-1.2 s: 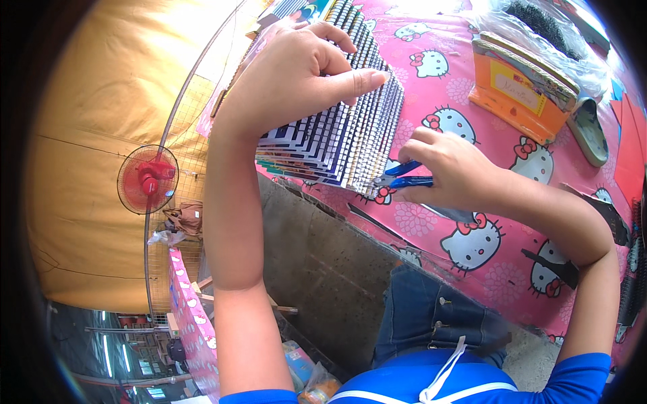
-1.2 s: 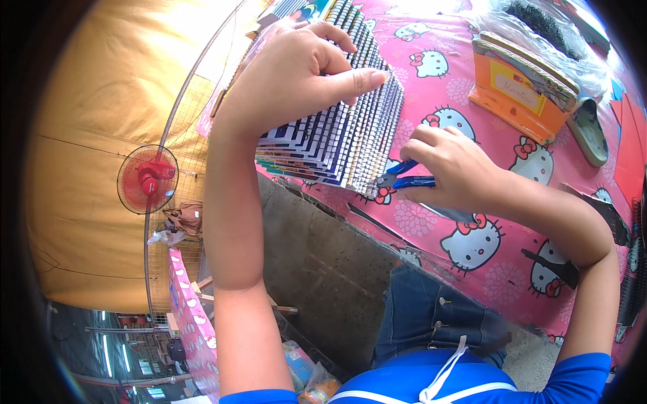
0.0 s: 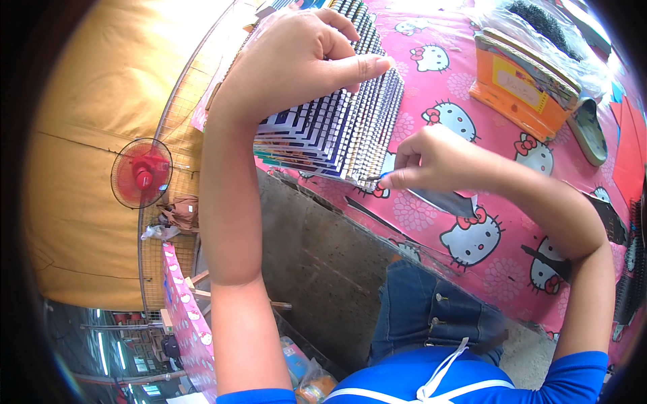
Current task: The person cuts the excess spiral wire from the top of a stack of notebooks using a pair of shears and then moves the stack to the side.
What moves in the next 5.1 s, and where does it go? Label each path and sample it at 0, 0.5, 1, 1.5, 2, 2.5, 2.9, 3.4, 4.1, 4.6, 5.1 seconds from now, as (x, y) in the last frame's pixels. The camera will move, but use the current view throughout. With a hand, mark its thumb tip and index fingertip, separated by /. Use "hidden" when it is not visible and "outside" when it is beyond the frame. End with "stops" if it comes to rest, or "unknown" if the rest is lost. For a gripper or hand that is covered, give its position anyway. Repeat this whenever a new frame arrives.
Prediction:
blue-handled shears: (384, 178) (392, 175) (402, 173) (400, 175) (398, 176) (402, 176) (410, 177) (416, 183) (401, 178) (408, 182) (415, 183)
left hand: (383, 72)/(347, 82) (377, 69)/(337, 73) (377, 72)/(338, 75) (380, 71)/(339, 79) (385, 69)/(345, 75) (383, 68)/(340, 77) (387, 71)/(341, 79) (385, 70)/(345, 76) (378, 67)/(339, 72) (381, 61)/(341, 71) (386, 62)/(344, 68)
right hand: (389, 187)/(412, 175) (395, 187)/(401, 156) (406, 188)/(413, 157) (409, 188)/(410, 156) (397, 186)/(418, 172) (405, 188)/(418, 174) (417, 193)/(417, 159) (396, 165)/(425, 183) (406, 188)/(415, 173) (413, 196)/(411, 166) (392, 178)/(419, 183)

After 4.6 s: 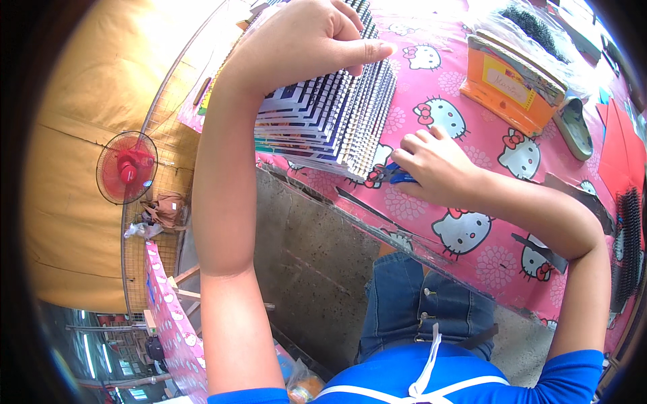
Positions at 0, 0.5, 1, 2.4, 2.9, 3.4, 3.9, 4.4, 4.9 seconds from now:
blue-handled shears: (399, 174) (407, 174) (496, 243) (550, 261) (561, 257) stops
stack of Glam Girl spiral notebooks: (319, 83) (319, 83) (319, 83) (319, 83) (319, 83) (274, 95) (340, 45) (372, 46) (427, 73)
left hand: (383, 52)/(343, 59) (387, 52)/(345, 57) (232, 149)/(207, 135) (311, 175)/(303, 159) (243, 145)/(249, 134) (209, 74)/(258, 63) (244, 43)/(297, 58) (296, 9)/(326, 18) (331, 22)/(357, 34)
right hand: (403, 189)/(401, 159) (383, 170)/(410, 175) (489, 246)/(502, 216) (548, 269)/(565, 244) (444, 228)/(482, 156) (356, 146)/(347, 78) (434, 94)/(438, 31) outside/(371, 16) (444, 26)/(430, 45)

